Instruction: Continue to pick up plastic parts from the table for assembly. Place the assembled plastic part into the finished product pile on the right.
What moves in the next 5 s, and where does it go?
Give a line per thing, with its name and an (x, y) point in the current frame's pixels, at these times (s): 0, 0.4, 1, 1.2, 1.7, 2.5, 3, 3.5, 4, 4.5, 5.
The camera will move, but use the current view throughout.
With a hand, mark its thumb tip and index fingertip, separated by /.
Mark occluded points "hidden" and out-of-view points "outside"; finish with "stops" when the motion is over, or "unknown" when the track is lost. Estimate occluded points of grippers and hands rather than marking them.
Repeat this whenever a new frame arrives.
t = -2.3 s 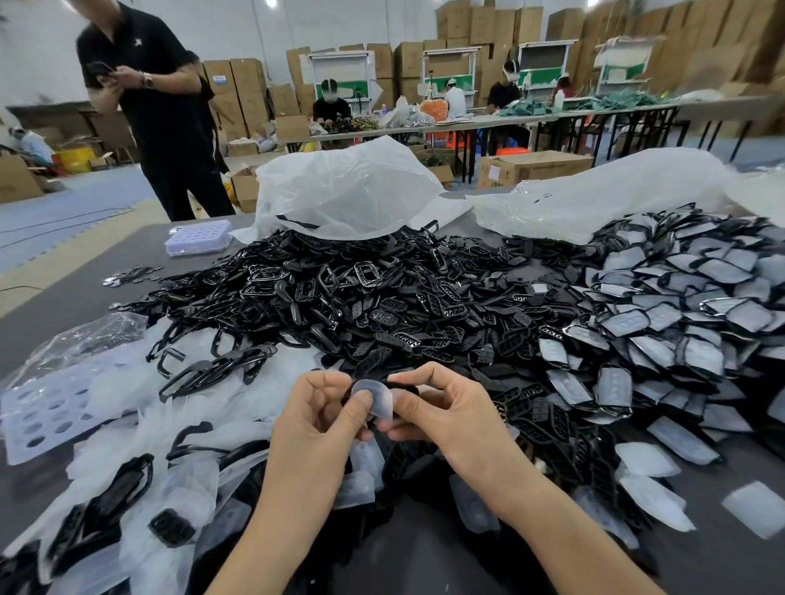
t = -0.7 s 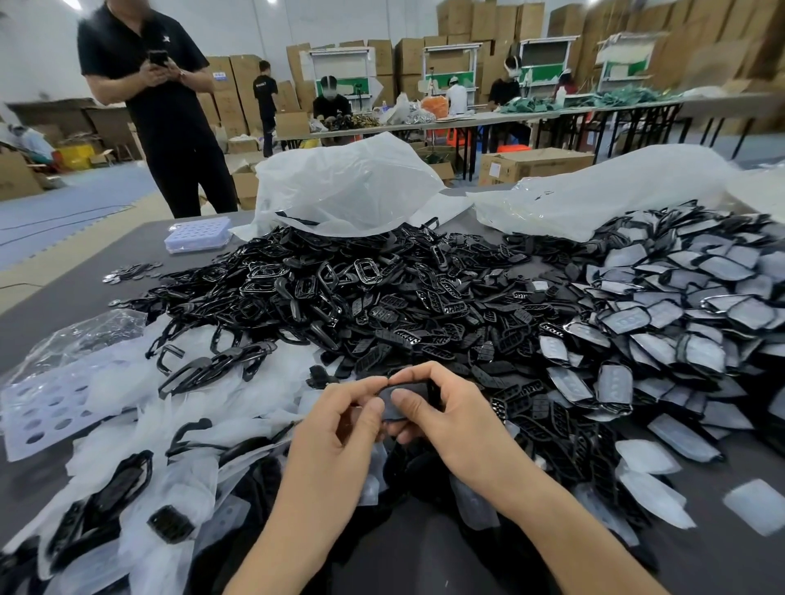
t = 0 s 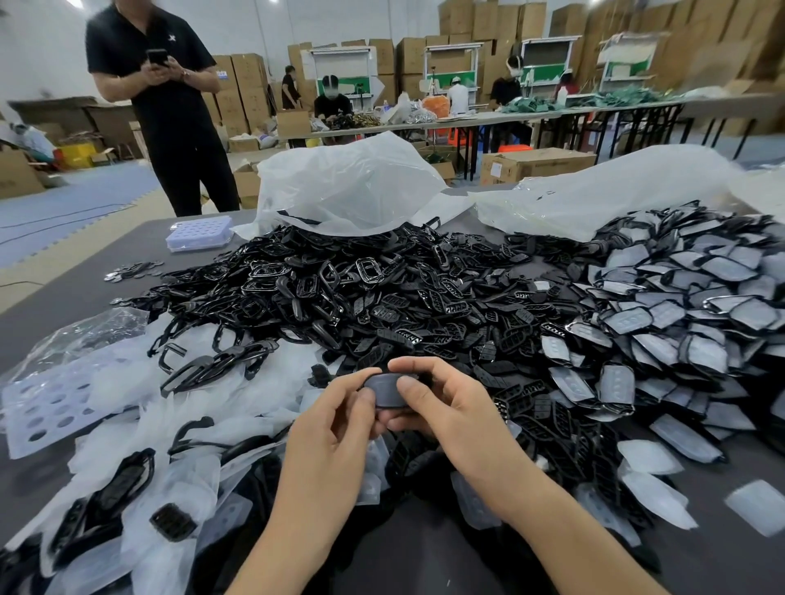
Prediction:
black plastic buckle: (395, 390) (393, 393) (405, 414) (420, 407) (435, 390) (392, 401) hidden hidden hidden hidden hidden
translucent plastic cover: (389, 390) (390, 393) (403, 415) (419, 409) (434, 389) (387, 401) (621, 319) stops
left hand: (369, 393)/(391, 381) (373, 395)/(395, 376) (377, 405)/(405, 379) (394, 411)/(411, 380) (419, 448)/(451, 415) (363, 398)/(382, 398) (399, 433)/(422, 407) (386, 450)/(370, 404) (372, 409)/(375, 374) (368, 406)/(365, 400) (322, 388)/(321, 383)
right hand: (399, 380)/(385, 368) (396, 381)/(381, 375) (385, 398)/(398, 399) (404, 382)/(431, 394) (424, 370)/(450, 381) (396, 397)/(375, 390) (607, 301)/(638, 294) (422, 391)/(419, 352) (417, 390)/(415, 376) (516, 326)/(487, 326) (514, 379)/(490, 369)

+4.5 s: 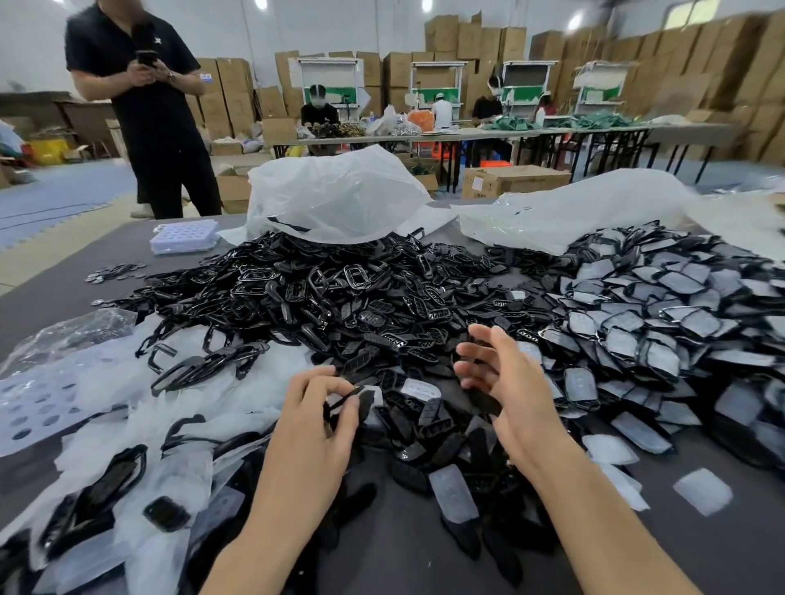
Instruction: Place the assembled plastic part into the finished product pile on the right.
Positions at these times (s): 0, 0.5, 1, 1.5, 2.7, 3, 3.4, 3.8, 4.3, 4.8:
bunch of black plastic frames: hidden hidden hidden (281, 300) (295, 289) (316, 298) (318, 338) (332, 359) (354, 346) hidden
left hand: (357, 403)/(355, 397) (317, 383)/(316, 378) (186, 462)/(187, 440) (233, 478)/(234, 470) (247, 261)/(247, 266) (305, 279)/(307, 291) (312, 297)/(304, 311) (325, 317)/(313, 319) (361, 361)/(352, 373) (355, 374)/(360, 349)
right hand: (494, 330)/(468, 330) (491, 377)/(470, 368) outside/(255, 487) (351, 481)/(324, 446) (350, 311)/(355, 290) (352, 299)/(362, 279) (365, 318)/(348, 319) (377, 344)/(370, 319) (396, 357)/(385, 350) (404, 357)/(390, 341)

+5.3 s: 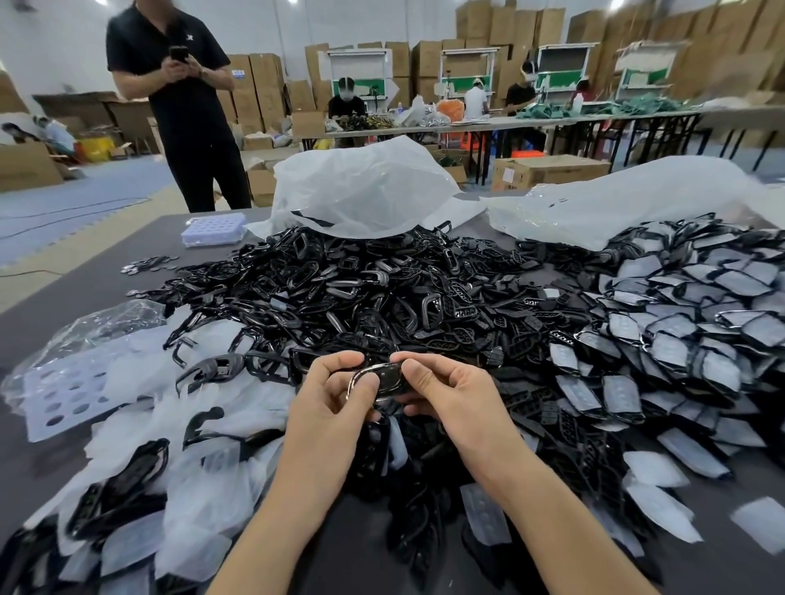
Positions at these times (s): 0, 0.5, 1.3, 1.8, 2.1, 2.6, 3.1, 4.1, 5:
black plastic buckle: (379, 380) (400, 378) (481, 334) (460, 332) (423, 348) (417, 362) (399, 375) (396, 374) (414, 400)
translucent plastic cover: hidden hidden hidden (426, 397) (404, 379) (421, 396) (386, 384) (391, 374) (412, 402)
left hand: (372, 379)/(367, 363) (386, 382)/(390, 360) (463, 460)/(449, 450) (435, 408)/(442, 387) (407, 378)/(389, 350) (401, 391)/(412, 382) (368, 371)/(369, 372) (372, 372)/(384, 362) (386, 385)/(409, 362)
right hand: (406, 363)/(390, 358) (406, 377)/(401, 367) (488, 331)/(490, 325) (460, 336)/(458, 328) (431, 349)/(421, 345) (418, 368)/(416, 354) (391, 378)/(391, 364) (402, 366)/(391, 358) (393, 383)/(401, 383)

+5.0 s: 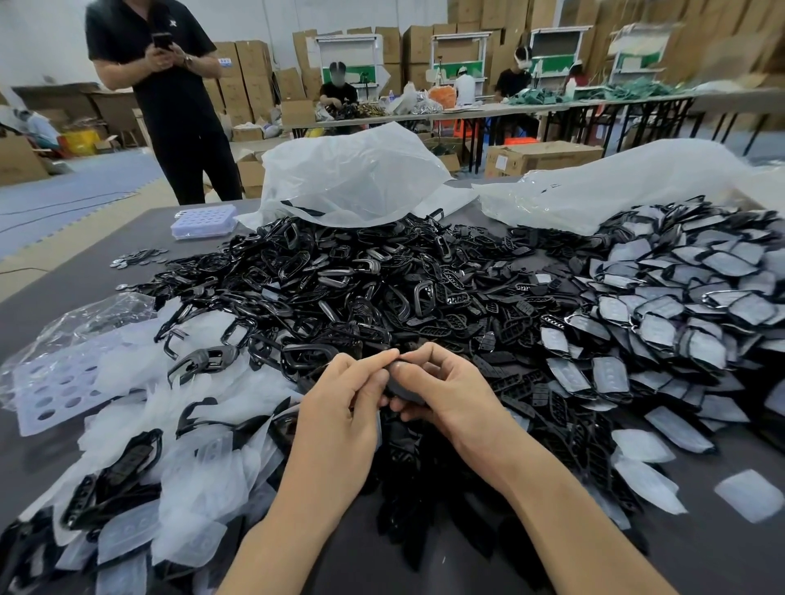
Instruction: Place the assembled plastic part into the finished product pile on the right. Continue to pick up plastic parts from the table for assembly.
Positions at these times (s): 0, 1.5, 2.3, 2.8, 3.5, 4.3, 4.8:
black plastic buckle: (406, 384) (448, 348) hidden hidden hidden hidden hidden
translucent plastic cover: (404, 386) (446, 344) hidden hidden hidden hidden hidden
black plastic buckle: hidden hidden hidden (412, 371) (513, 338) (423, 369) (414, 379)
left hand: (378, 371)/(401, 347) (389, 381)/(397, 357) (384, 419)/(391, 396) (386, 388)/(393, 378) (392, 401)/(389, 390) (401, 375)/(411, 366) (402, 385)/(402, 363)
right hand: (384, 368)/(392, 368) (453, 354)/(439, 358) (429, 349)/(419, 322) (432, 345)/(412, 347) (510, 316)/(507, 296) (443, 342)/(427, 337) (427, 347)/(400, 351)

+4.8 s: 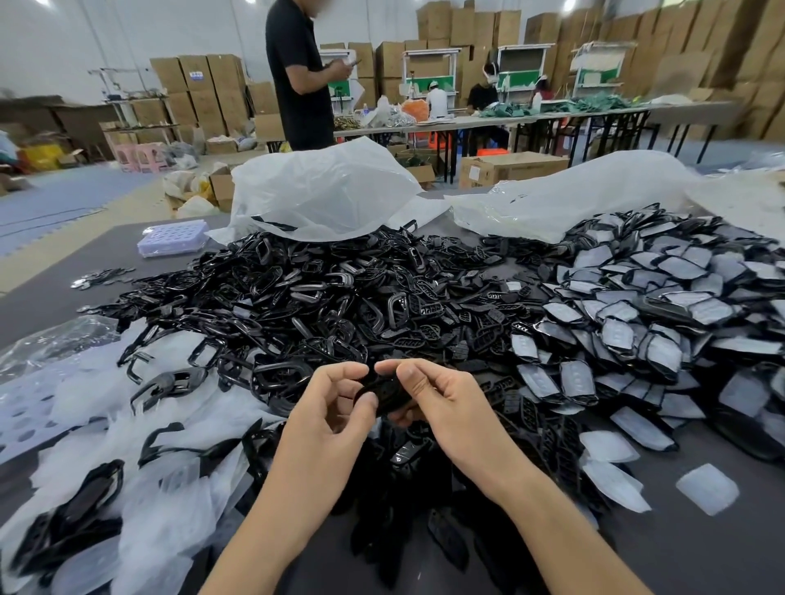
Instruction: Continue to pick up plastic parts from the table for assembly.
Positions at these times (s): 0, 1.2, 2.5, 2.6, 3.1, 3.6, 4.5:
black plastic buckle: (385, 393) (426, 358) (404, 355) (406, 355) (411, 351) (420, 351) (384, 385)
translucent plastic cover: hidden (370, 410) (384, 396) (386, 397) (366, 399) (369, 376) (372, 394)
left hand: (374, 399)/(373, 377) (379, 426)/(360, 416) (387, 399)/(394, 397) (388, 397)/(393, 396) (353, 383)/(371, 378) (375, 400)/(382, 370) (358, 383)/(358, 387)
right hand: (397, 360)/(371, 365) (432, 352)/(427, 345) (411, 355)/(397, 348) (412, 354)/(399, 348) (418, 350)/(413, 346) (423, 356)/(425, 339) (377, 383)/(372, 368)

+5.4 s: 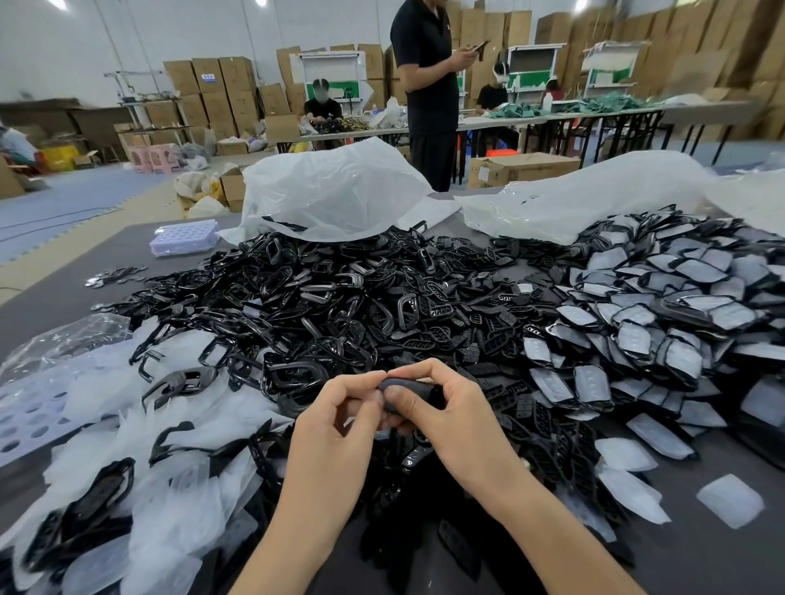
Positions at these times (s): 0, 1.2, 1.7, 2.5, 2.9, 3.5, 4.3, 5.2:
black plastic buckle: (411, 393) (410, 394) (409, 395) (395, 390) (408, 403) (412, 404) (426, 384) (395, 393)
translucent plastic cover: (402, 394) (405, 394) (404, 395) (391, 390) (406, 404) (410, 405) (427, 385) (390, 393)
left hand: (375, 398)/(389, 382) (374, 393)/(398, 382) (381, 394)/(395, 386) (373, 394)/(386, 385) (388, 405)/(403, 387) (389, 407)/(406, 386) (429, 454)/(461, 413) (371, 394)/(382, 392)
right hand: (387, 390)/(387, 379) (387, 391)/(387, 376) (400, 391)/(387, 376) (400, 378)/(384, 373) (391, 390)/(390, 386) (393, 391)/(392, 390) (418, 368)/(435, 383) (390, 391)/(374, 375)

